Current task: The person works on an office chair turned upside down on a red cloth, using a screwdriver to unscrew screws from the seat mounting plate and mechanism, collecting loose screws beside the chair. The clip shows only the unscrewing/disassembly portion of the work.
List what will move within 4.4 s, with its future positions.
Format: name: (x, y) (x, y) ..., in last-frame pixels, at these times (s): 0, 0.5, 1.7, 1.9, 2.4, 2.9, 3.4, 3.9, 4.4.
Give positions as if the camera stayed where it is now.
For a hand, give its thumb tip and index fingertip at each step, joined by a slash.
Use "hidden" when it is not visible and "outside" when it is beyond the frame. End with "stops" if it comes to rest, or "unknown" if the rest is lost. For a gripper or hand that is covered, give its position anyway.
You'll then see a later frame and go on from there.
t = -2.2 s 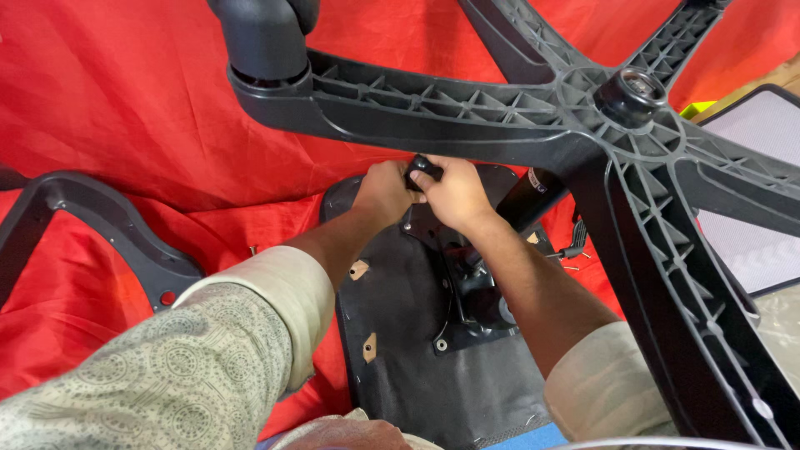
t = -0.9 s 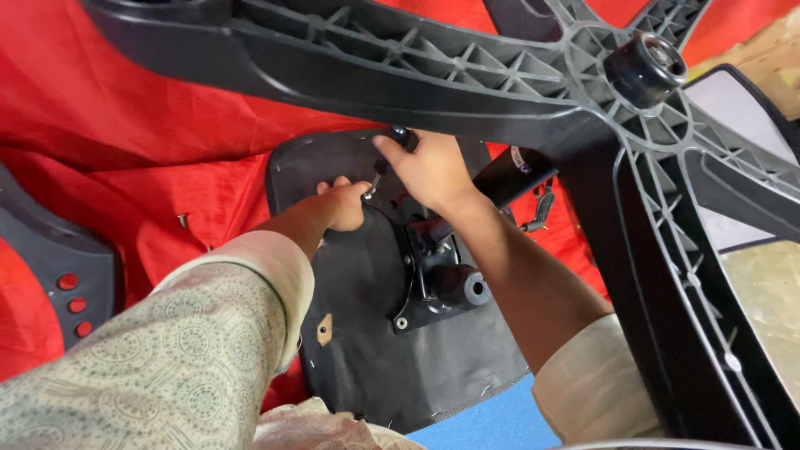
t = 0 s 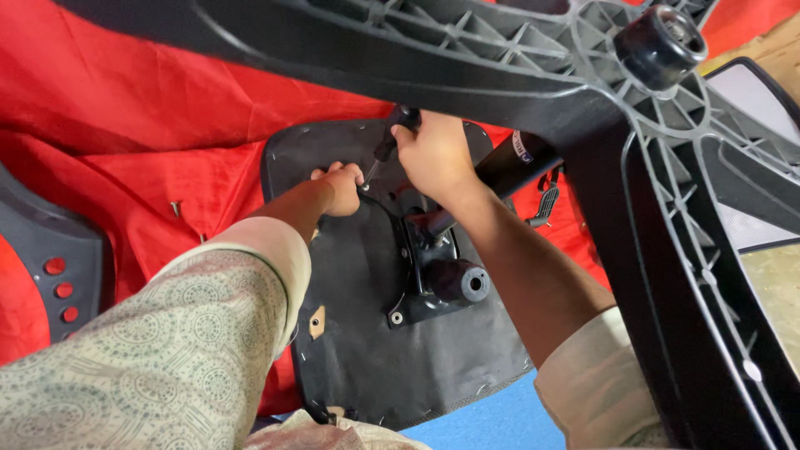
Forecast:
black-handled screwdriver: (389, 143) (396, 140) (526, 303) (546, 332) (587, 356) (598, 319) (651, 308) (711, 300) (706, 273)
black office chair with wheeled base: (425, 235) (425, 235) (425, 235) (425, 235) (425, 235) (425, 235) (425, 235) (408, 275) (445, 285)
left hand: (346, 204)/(362, 183) (346, 201)/(366, 179) (475, 333)/(467, 313) (493, 363)/(484, 338) (520, 372)/(509, 362) (541, 335)/(525, 312) (513, 312)/(496, 290) (491, 260)/(465, 245) (506, 231)/(484, 240)
right hand: (394, 123)/(402, 98) (404, 135)/(411, 96) (552, 307)/(571, 274) (568, 328)/(580, 319) (633, 354)/(631, 344) (634, 350)/(648, 316) (640, 311)/(655, 292) (716, 274)/(705, 260) (706, 258)/(692, 243)

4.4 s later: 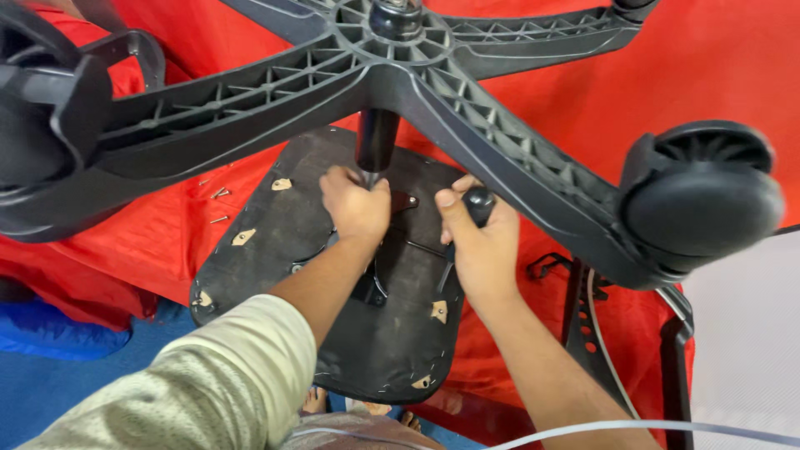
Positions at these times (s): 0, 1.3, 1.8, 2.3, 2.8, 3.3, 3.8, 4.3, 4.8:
black-handled screwdriver: (465, 228) (470, 208) (480, 159) (469, 141) (456, 122) (449, 127) stops
black office chair with wheeled base: (355, 238) (345, 218) (359, 211) (378, 184) stops
left hand: (381, 183)/(353, 176) (382, 137)/(348, 103) (395, 129)/(363, 109) (421, 197)/(422, 183) (437, 197)/(426, 176) (426, 198)/(431, 193) (417, 194)/(422, 189) (409, 193)/(412, 185) (398, 186)/(403, 178)
right hand: (442, 194)/(454, 191) (461, 180)/(470, 160) (471, 152)/(484, 121) (474, 133)/(486, 101) (460, 119)/(463, 90) (449, 125)/(451, 97) (444, 125)/(451, 111) (437, 119)/(444, 100) (441, 113)/(447, 96)

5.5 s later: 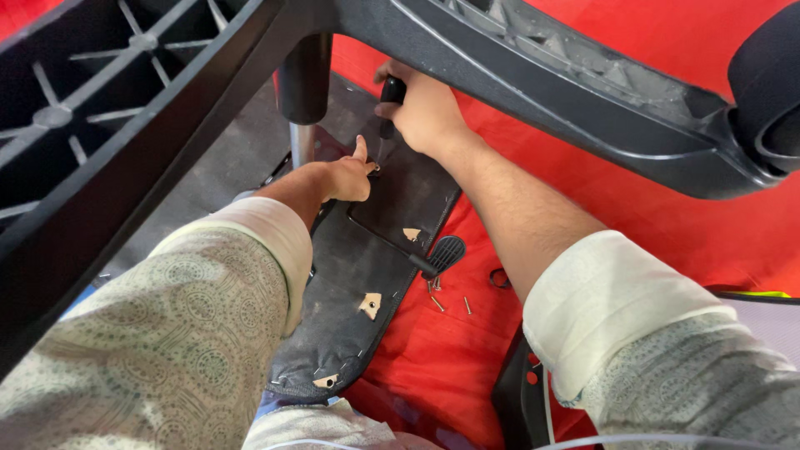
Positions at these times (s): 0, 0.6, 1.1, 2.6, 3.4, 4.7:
black-handled screwdriver: (388, 121) (389, 121) (376, 117) (370, 121) (368, 121) (364, 127)
left hand: (352, 188)/(367, 153) (350, 192)/(361, 146) (365, 149)/(370, 110) (377, 135)/(366, 110) (372, 129)/(371, 107) (374, 144)/(358, 121)
right hand: (380, 111)/(383, 79) (384, 110)/(388, 76) (376, 103)/(386, 79) (372, 101)/(368, 74) (372, 102)/(368, 69) (350, 110)/(355, 88)

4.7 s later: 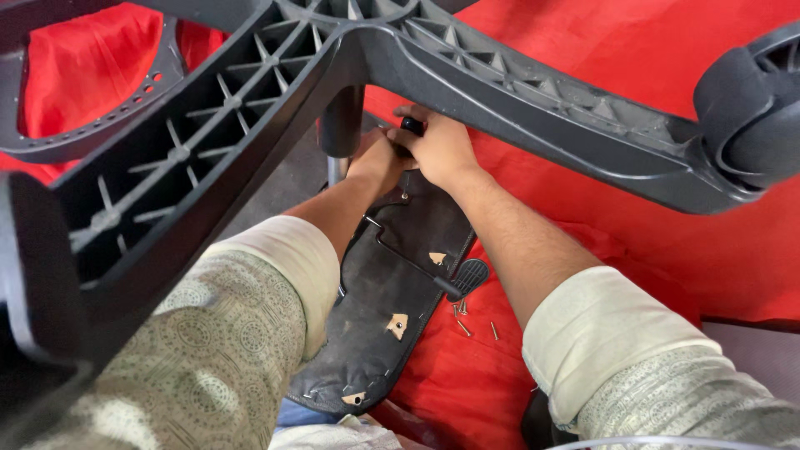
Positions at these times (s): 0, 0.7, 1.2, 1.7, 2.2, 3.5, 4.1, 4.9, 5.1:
left hand: (416, 164)/(401, 145) (417, 168)/(405, 147) (411, 166)/(404, 155) (406, 162)/(402, 161) (403, 168)/(401, 162) (397, 180)/(395, 168) (386, 243)/(393, 223) (387, 235)/(399, 216) (388, 236)/(401, 216)
right hand: (394, 137)/(397, 117) (402, 144)/(397, 122) (390, 146)/(392, 131) (389, 147)/(395, 123) (399, 149)/(393, 120) (391, 148)/(413, 139) (397, 143)/(413, 137) (412, 139)/(413, 123) (400, 134)/(404, 109)

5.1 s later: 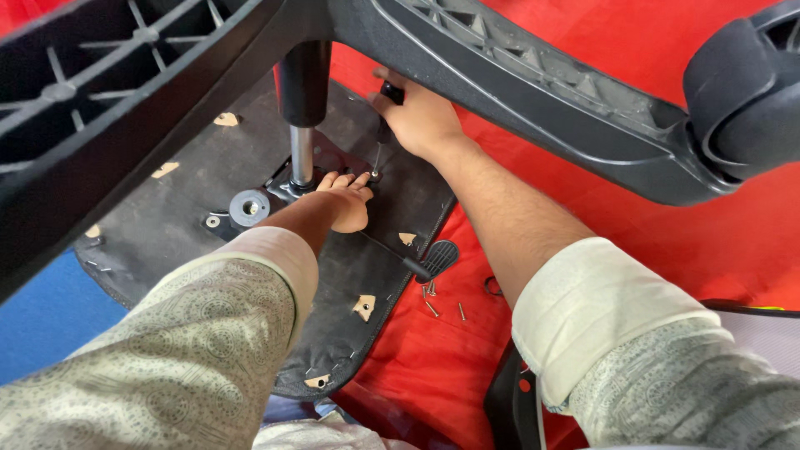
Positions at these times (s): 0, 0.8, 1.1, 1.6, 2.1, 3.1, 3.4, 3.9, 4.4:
left hand: (354, 213)/(369, 192) (356, 211)/(369, 188) (360, 199)/(368, 181) (377, 142)/(371, 129) (382, 133)/(379, 111) (378, 134)/(381, 113) (391, 143)/(383, 125) (391, 134)/(381, 131) (374, 131)/(381, 122)
right hand: (373, 98)/(380, 70) (379, 101)/(389, 75) (373, 105)/(391, 81) (370, 95)/(381, 89) (375, 95)/(382, 92) (382, 105)/(394, 96) (370, 99)/(381, 72) (377, 111)/(376, 87) (382, 104)/(397, 96)

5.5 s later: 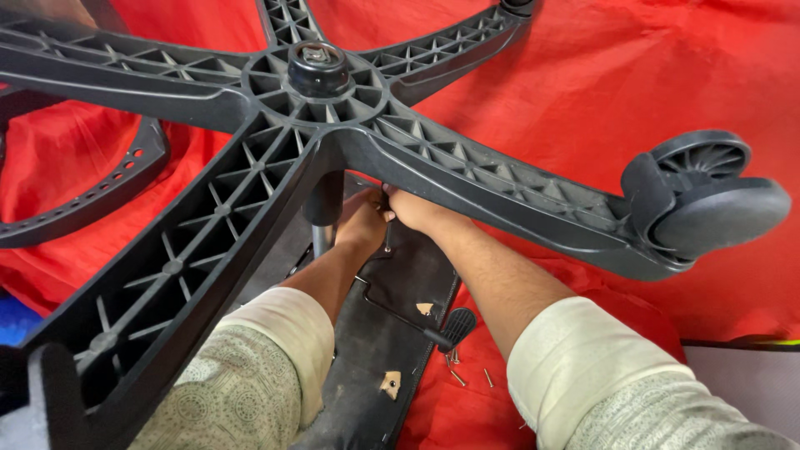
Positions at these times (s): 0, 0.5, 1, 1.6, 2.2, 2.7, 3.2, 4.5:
left hand: (392, 216)/(385, 203) (391, 215)/(382, 203) (374, 216)/(379, 199) (374, 275)/(391, 279) (376, 278)/(392, 284) (380, 276)/(396, 279) (369, 270)/(393, 272) (371, 220)/(377, 194)
right hand: (385, 179)/(387, 170) (376, 187)/(382, 180) (376, 177)/(385, 163) (381, 180)/(392, 174) (372, 182)/(384, 164) (374, 182)/(373, 161) (371, 184)/(374, 168) (377, 179)/(371, 153)

